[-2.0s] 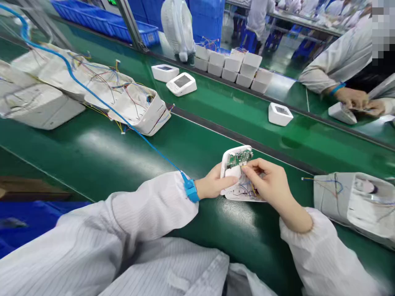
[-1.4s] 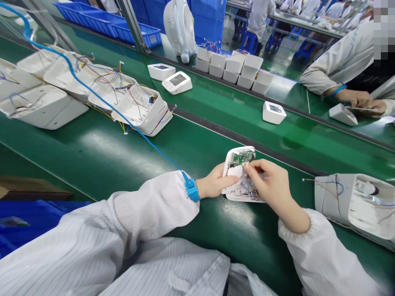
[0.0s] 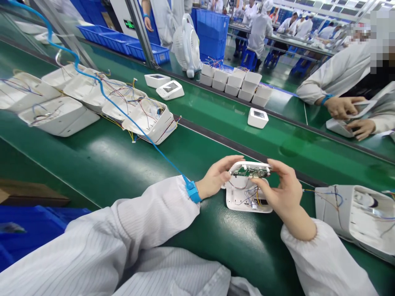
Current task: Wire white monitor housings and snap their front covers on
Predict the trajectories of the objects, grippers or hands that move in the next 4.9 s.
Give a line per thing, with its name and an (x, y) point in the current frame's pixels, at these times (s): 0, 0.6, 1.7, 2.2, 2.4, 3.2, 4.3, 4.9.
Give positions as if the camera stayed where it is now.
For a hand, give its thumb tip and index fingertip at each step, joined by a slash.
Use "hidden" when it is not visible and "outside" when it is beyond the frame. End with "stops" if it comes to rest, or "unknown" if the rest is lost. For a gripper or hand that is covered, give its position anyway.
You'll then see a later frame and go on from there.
white front cover with screen and circuit board: (248, 173) (249, 173) (238, 171) (236, 171) (236, 169) (237, 168) (238, 169) (240, 169)
left hand: (230, 173)/(244, 159) (251, 202)/(249, 166) (238, 197)/(242, 160) (237, 194)/(242, 159) (235, 193)/(242, 158) (236, 186)/(244, 169) (239, 187)/(244, 164) (242, 190)/(246, 161)
right hand: (253, 177)/(260, 163) (250, 179)/(242, 178) (247, 182)/(247, 185) (242, 184)/(242, 182) (239, 178)/(240, 181) (240, 179)/(240, 184) (240, 198)/(236, 189) (243, 190)/(239, 195)

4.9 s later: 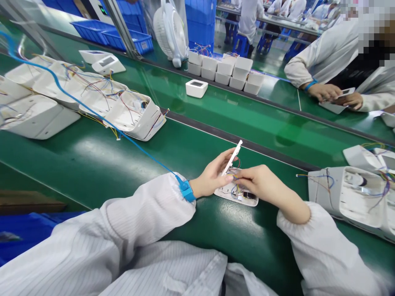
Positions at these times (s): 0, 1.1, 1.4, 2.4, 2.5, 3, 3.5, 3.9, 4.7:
white monitor housing with wires: (238, 192) (241, 192) (241, 190) (237, 171) (237, 171) (242, 175) (238, 169) (238, 166) (231, 162)
white front cover with screen and circuit board: (232, 160) (241, 186) (241, 185) (237, 176) (237, 176) (242, 183) (237, 173) (238, 165) (233, 173)
left hand: (234, 180)/(238, 151) (232, 203)/(252, 176) (234, 208)/(251, 173) (236, 166)/(239, 161) (236, 167)/(240, 162) (240, 175)/(244, 168) (234, 162)/(238, 158) (229, 156)/(231, 151) (236, 175)/(226, 149)
right hand: (237, 180)/(234, 185) (244, 159)/(242, 161) (246, 152)/(239, 155) (242, 160)/(241, 151) (244, 158)/(242, 152) (246, 159)/(245, 162) (243, 160)/(243, 151) (254, 156)/(247, 143) (235, 171)/(233, 158)

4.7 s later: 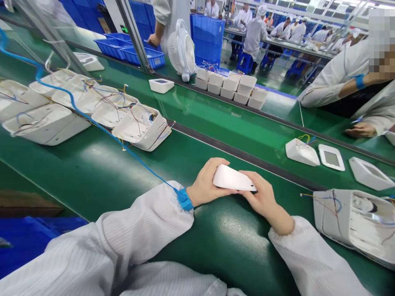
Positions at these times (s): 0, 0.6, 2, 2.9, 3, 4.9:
white monitor housing with wires: (233, 178) (239, 170) (169, 107) stops
white front cover with screen and circuit board: (235, 189) (239, 182) (168, 101) stops
white monitor housing with wires: (302, 152) (302, 152) (236, 165) (247, 191) (247, 191) (243, 202)
white front cover with screen and circuit board: (331, 157) (331, 157) (331, 157) (292, 140) (292, 141) (217, 175)
left hand: (238, 193)/(229, 164) (236, 184)/(229, 155) (219, 160)/(225, 154) (236, 186)/(240, 182) (236, 186)/(239, 181) (214, 159)/(233, 158)
right hand: (237, 188)/(236, 174) (248, 179)/(247, 167) (255, 166)/(256, 178) (266, 147)/(270, 142) (267, 147)/(272, 142) (247, 182)/(249, 177)

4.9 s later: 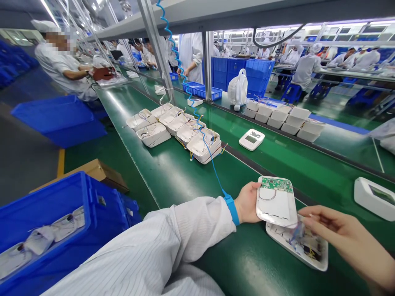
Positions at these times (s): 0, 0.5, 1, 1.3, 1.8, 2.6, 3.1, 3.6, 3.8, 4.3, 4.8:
white front cover with screen and circuit board: (276, 201) (274, 203) (269, 196) (281, 204) (283, 205) (285, 212) (286, 213) (285, 215) (285, 219) (283, 219) (288, 218)
left hand: (263, 184)/(284, 189) (260, 179)/(291, 198) (264, 182)/(288, 199) (282, 208)/(294, 208) (284, 212)/(296, 207) (292, 222)/(293, 227) (291, 223)/(294, 223) (290, 227)/(294, 225) (289, 232)/(293, 228) (286, 230)/(290, 225) (289, 230)/(299, 224)
right hand: (303, 218)/(303, 214) (305, 216)/(299, 216) (301, 210)/(296, 211) (300, 209)/(299, 204) (303, 209)/(300, 210) (293, 211)/(294, 218) (294, 212)/(295, 221) (296, 213)/(304, 202) (295, 216)/(298, 195) (298, 219)/(298, 198) (297, 216)/(301, 192)

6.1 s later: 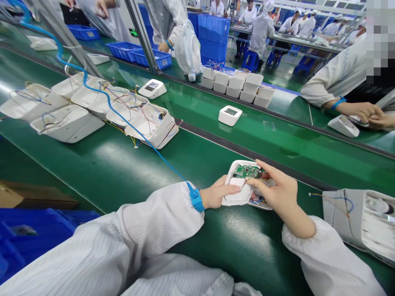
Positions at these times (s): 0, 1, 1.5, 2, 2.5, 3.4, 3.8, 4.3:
white front cover with screen and circuit board: (241, 183) (241, 180) (250, 174) (244, 171) (244, 177) (238, 169) (241, 170) (242, 170)
left hand: (244, 190)/(254, 184) (243, 187)/(252, 184) (253, 202)/(249, 163) (243, 195)/(241, 157) (248, 204)/(247, 162) (238, 194)/(242, 160) (242, 193)/(247, 162) (241, 193)/(247, 163)
right hand: (248, 176)/(254, 161) (249, 176)/(254, 158) (243, 188)/(241, 191) (247, 178)/(246, 176) (256, 189)/(251, 188) (243, 178)/(240, 179) stops

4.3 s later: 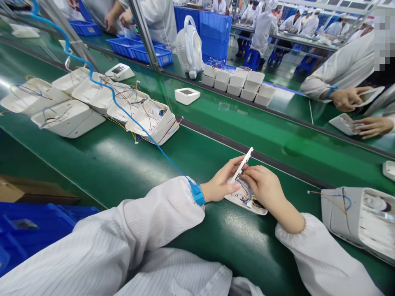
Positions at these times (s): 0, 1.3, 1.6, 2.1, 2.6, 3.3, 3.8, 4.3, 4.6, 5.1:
white monitor housing with wires: (248, 198) (248, 198) (248, 198) (248, 198) (248, 198) (248, 198) (248, 198) (252, 203) (250, 190) (245, 177)
white front cover with screen and circuit board: (242, 166) (244, 169) (244, 169) (244, 170) (244, 168) (246, 172) (251, 190) (252, 196) (251, 186) (247, 182)
left hand: (241, 189)/(247, 159) (245, 191)/(250, 160) (245, 190)/(250, 160) (245, 191)/(251, 161) (245, 189)/(250, 161) (248, 196)/(251, 161) (242, 204)/(263, 181) (247, 220)/(259, 183) (247, 205)/(254, 173) (243, 172)/(246, 163)
right hand: (244, 175)/(241, 177) (254, 178)/(253, 181) (250, 179)/(249, 181) (253, 185)/(250, 189) (248, 190)/(253, 196) (247, 184)/(240, 182) (254, 187)/(248, 187) (245, 170)/(242, 167) (255, 163)/(257, 153) (256, 168)/(255, 156)

